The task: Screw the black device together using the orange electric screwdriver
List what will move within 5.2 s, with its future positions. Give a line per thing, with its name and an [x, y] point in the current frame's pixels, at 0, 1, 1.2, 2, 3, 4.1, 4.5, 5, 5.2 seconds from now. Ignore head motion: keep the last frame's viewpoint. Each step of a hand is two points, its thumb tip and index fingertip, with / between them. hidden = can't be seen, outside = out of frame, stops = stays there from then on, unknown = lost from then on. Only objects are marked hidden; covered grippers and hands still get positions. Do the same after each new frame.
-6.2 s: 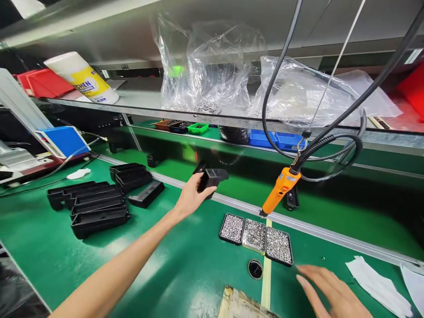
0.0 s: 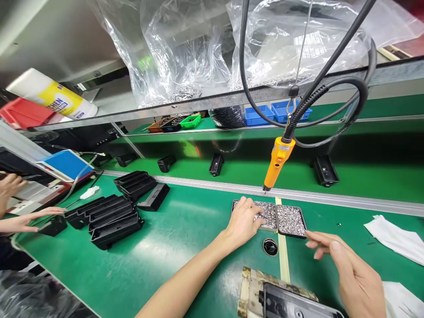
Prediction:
orange electric screwdriver: [278, 162] [278, 162] [278, 162] [278, 162] [278, 162] [278, 162] [288, 168] [298, 206] [295, 210]
left hand: [263, 219]/[264, 215] [259, 206]/[259, 212] [259, 208]/[261, 213] [265, 216]/[267, 221] outside/[294, 315] [245, 210]/[248, 212] [258, 230]/[260, 230] [271, 248]/[267, 236] [271, 247]/[267, 237]
right hand: [332, 246]/[311, 237] [317, 239]/[304, 242] [316, 238]/[303, 242] [315, 238]/[304, 247] [313, 237]/[301, 242] [304, 212]/[302, 200] [269, 171]/[274, 167] [290, 184]/[289, 193] [285, 190]/[284, 200]

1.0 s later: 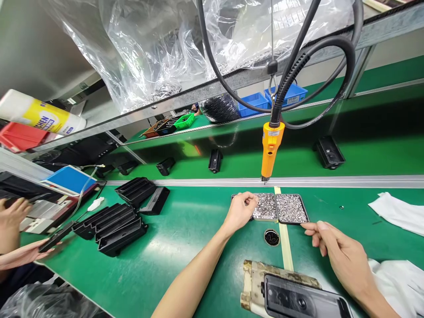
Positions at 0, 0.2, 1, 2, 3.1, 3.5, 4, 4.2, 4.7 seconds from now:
orange electric screwdriver: [270, 149] [270, 149] [270, 149] [270, 149] [270, 149] [279, 156] [287, 196] [284, 201] [277, 207]
small metal screw: hidden hidden hidden hidden hidden hidden [266, 233] [265, 236] [256, 237]
left hand: [257, 198]/[259, 205] [258, 200]/[260, 205] [262, 208]/[265, 213] outside/[297, 305] [243, 204]/[246, 206] [256, 223]/[259, 222] [270, 240]/[265, 228] [269, 239]/[265, 230] [266, 240]/[264, 230]
right hand: [318, 225]/[306, 229] [317, 225]/[305, 229] [315, 225]/[306, 234] [314, 224]/[303, 230] [300, 200]/[299, 187] [259, 162]/[266, 157] [276, 174]/[277, 182] [272, 180]/[272, 191] [262, 191]/[274, 213]

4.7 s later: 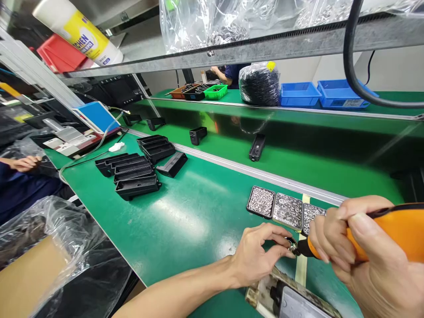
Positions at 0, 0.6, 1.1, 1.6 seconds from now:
orange electric screwdriver: [368, 237] [359, 240] [355, 240] [341, 227]
small metal screw: [292, 246] [288, 249] [285, 252] [282, 240]
left hand: [290, 249]/[292, 238] [291, 253]/[295, 236] [293, 261]/[297, 241] outside/[303, 286]
right hand: [350, 207]/[353, 239] [341, 209]/[336, 220] [337, 208]/[335, 223] [318, 207]/[318, 213]

